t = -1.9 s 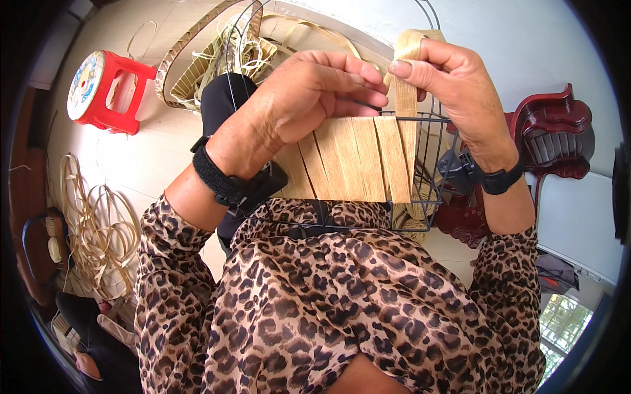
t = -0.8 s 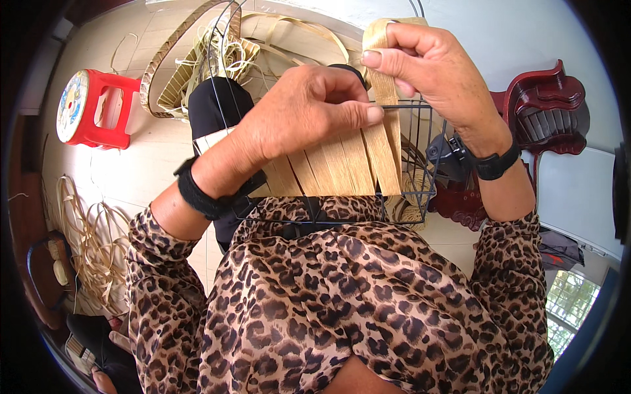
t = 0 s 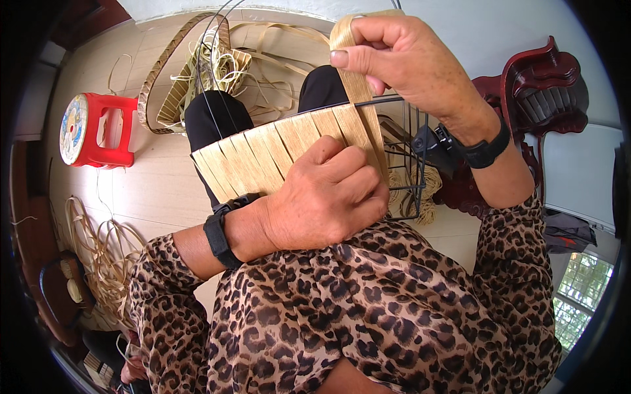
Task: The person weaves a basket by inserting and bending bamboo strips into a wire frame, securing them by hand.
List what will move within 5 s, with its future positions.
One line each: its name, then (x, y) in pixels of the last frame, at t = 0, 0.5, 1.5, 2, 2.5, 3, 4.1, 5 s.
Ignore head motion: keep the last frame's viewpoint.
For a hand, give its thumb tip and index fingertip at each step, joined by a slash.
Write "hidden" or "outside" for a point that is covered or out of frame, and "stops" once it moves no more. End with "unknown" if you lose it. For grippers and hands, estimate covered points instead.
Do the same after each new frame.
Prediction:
partly woven wire basket frame: (291, 148) (290, 149) (317, 154) (320, 154) (319, 155) (319, 155) (318, 157) (323, 152)
long flat bamboo strip: (353, 81) (344, 85) (339, 62) (353, 67) (354, 66) (320, 63) (376, 141) (418, 174)
left hand: (366, 194)/(386, 184) (358, 203)/(377, 189) (342, 79)/(338, 66) (355, 98)/(356, 96) (354, 100)/(359, 95) (358, 96)/(359, 99) (385, 95)/(392, 99) (382, 83)/(379, 97)
right hand: (335, 50)/(346, 58) (332, 67)/(360, 75) (336, 50)/(341, 73) (343, 56)/(337, 66) (345, 46)/(342, 58) (345, 77)/(337, 73) (385, 191)/(393, 184) (407, 221)/(408, 216)

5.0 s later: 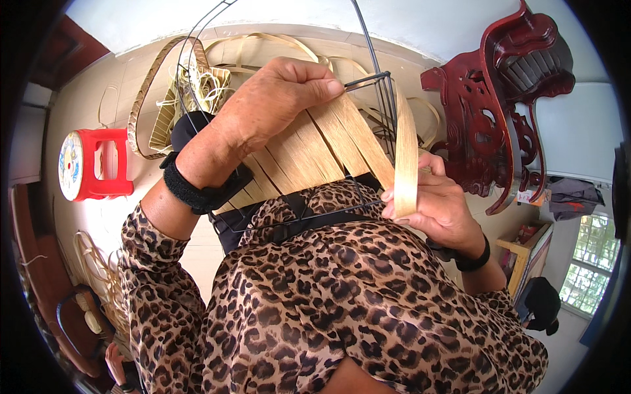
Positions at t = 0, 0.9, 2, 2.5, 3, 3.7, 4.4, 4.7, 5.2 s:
partly woven wire basket frame: (306, 156) (259, 147) (246, 150) (250, 150) (245, 154) (240, 155) (245, 160) (303, 157) (288, 154)
long flat bamboo strip: (406, 163) (374, 156) (380, 199) (351, 179) (376, 190) (377, 173) (380, 162) (343, 126) (346, 114)
left hand: (352, 78)/(353, 92) (354, 156)/(373, 69) (339, 150)/(353, 67) (348, 145)/(357, 60) (333, 144)/(345, 64) (330, 141)/(334, 63) (326, 143)/(328, 62) (322, 102)/(299, 43) (340, 72)/(344, 97)
right hand: (402, 212)/(402, 207) (372, 203)/(382, 197) (413, 148)/(413, 157) (362, 206)/(370, 202) (370, 122)/(365, 114) (357, 133)/(335, 128) (354, 124)/(335, 120) (350, 97)/(344, 90) (350, 84)/(361, 79)

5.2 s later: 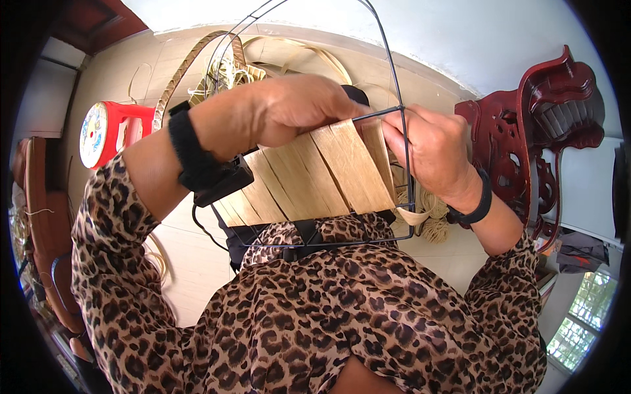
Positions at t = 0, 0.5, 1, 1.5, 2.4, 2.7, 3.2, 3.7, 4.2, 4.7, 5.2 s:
partly woven wire basket frame: (314, 175) (319, 179) (323, 188) (322, 190) (321, 186) (320, 187) (322, 189) (328, 194) (322, 189) (310, 192) (313, 199)
long flat bamboo strip: (377, 148) (388, 151) (391, 160) (390, 160) (367, 76) (386, 71) (367, 71) (376, 70) (364, 65) (375, 71) (369, 78)
left hand: (380, 106)/(379, 131) (385, 110)/(385, 121) (384, 129)/(389, 130) (381, 131)/(384, 136) (377, 91)/(382, 94) (380, 114)/(392, 106) (380, 138)/(399, 121) (402, 129)/(412, 127) (400, 102)/(411, 111) (402, 109)/(392, 117) (395, 112)/(388, 118)
right hand: (387, 118)/(399, 115) (402, 113)/(418, 120) (411, 105)/(394, 94) (412, 125)/(406, 128) (373, 41)/(370, 37) (378, 14)/(377, 14) (366, 30)/(373, 29) (368, 35)/(372, 37) (369, 34)/(367, 39) (364, 62)/(358, 68) (376, 65)/(373, 71)

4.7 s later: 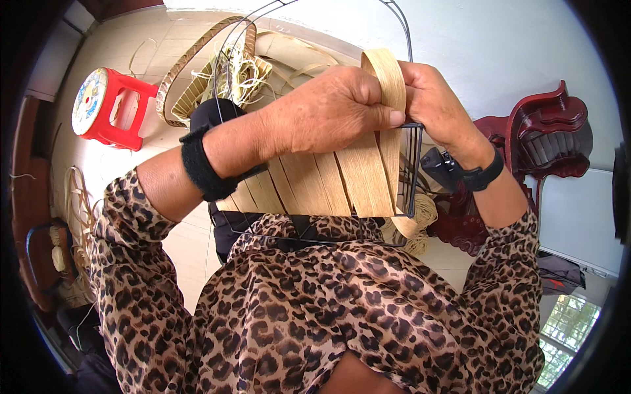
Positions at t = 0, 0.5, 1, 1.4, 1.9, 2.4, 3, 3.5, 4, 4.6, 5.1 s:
partly woven wire basket frame: (317, 179) (318, 187) (321, 182) (322, 183) (322, 181) (318, 174) (319, 184) (317, 178) (320, 161) (313, 156) (313, 167)
long flat bamboo strip: (388, 79) (381, 83) (376, 87) (378, 79) (368, 84) (346, 63) (355, 67) (336, 64) (327, 43) (311, 25) (322, 43)
left hand: (410, 114)/(397, 120) (402, 116)/(393, 121) (397, 110)/(399, 111) (395, 127)/(398, 120) (387, 127)/(390, 118) (380, 108)/(382, 105) (386, 116)/(392, 102) (368, 106)/(376, 93) (362, 79)/(365, 74) (355, 72)/(357, 68) (367, 95)/(371, 74)
right hand: (380, 70)/(371, 74) (389, 74)/(383, 78) (380, 68)/(379, 74) (402, 42)/(392, 41) (365, 99)/(375, 103) outside (397, 128)/(386, 120) (422, 113)/(428, 114) (416, 202)/(424, 198) (422, 268)/(421, 260) (433, 167)/(425, 151)

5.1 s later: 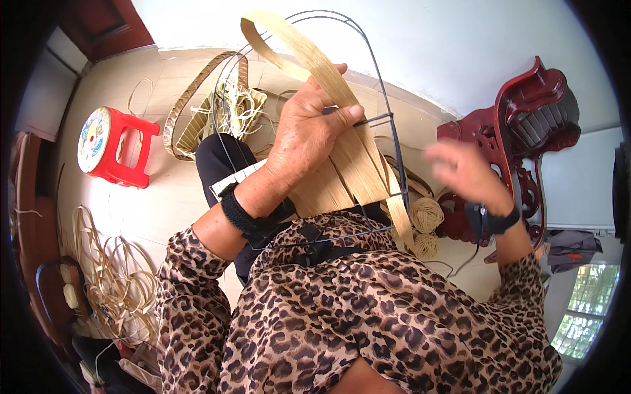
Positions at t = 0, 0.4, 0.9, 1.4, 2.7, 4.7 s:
partly woven wire basket frame: (320, 182) (322, 185) (330, 197) (327, 195) (325, 182) (323, 182)
long flat bamboo strip: (311, 57) (307, 52) (327, 48) (314, 58) (338, 72) (355, 67)
left hand: (363, 101)/(364, 80) (369, 104)/(368, 92) (387, 122)/(384, 111) (376, 125)/(384, 105) (372, 95)/(374, 92) (366, 92)/(368, 86)
right hand: (443, 167)/(432, 153) (370, 114)/(371, 119) (348, 33)/(348, 41) outside (398, 76)/(436, 91) outside

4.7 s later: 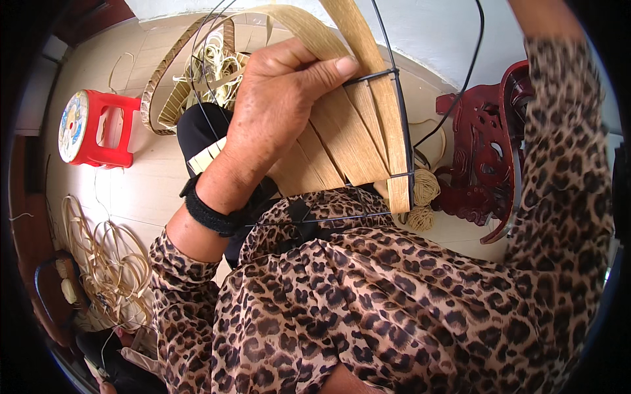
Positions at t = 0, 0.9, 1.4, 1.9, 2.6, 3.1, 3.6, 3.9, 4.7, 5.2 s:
partly woven wire basket frame: (314, 156) (275, 132) (252, 131) (273, 123) (302, 125) (322, 151) (326, 153) (326, 157) (300, 154) (303, 147)
long flat bamboo strip: (350, 30) (279, 92) (358, 181) (335, 137) (313, 31) (348, 31) (318, 33) (316, 31) (318, 42) (324, 40)
left hand: (363, 56)/(366, 50) (230, 35)/(236, 32) (189, 51)/(193, 40) (244, 21)/(245, 18) (312, 33)/(315, 42) (355, 58)/(350, 50) (365, 60)/(359, 57) (371, 61)/(367, 57) (387, 76)/(381, 67) (392, 80)/(385, 76)

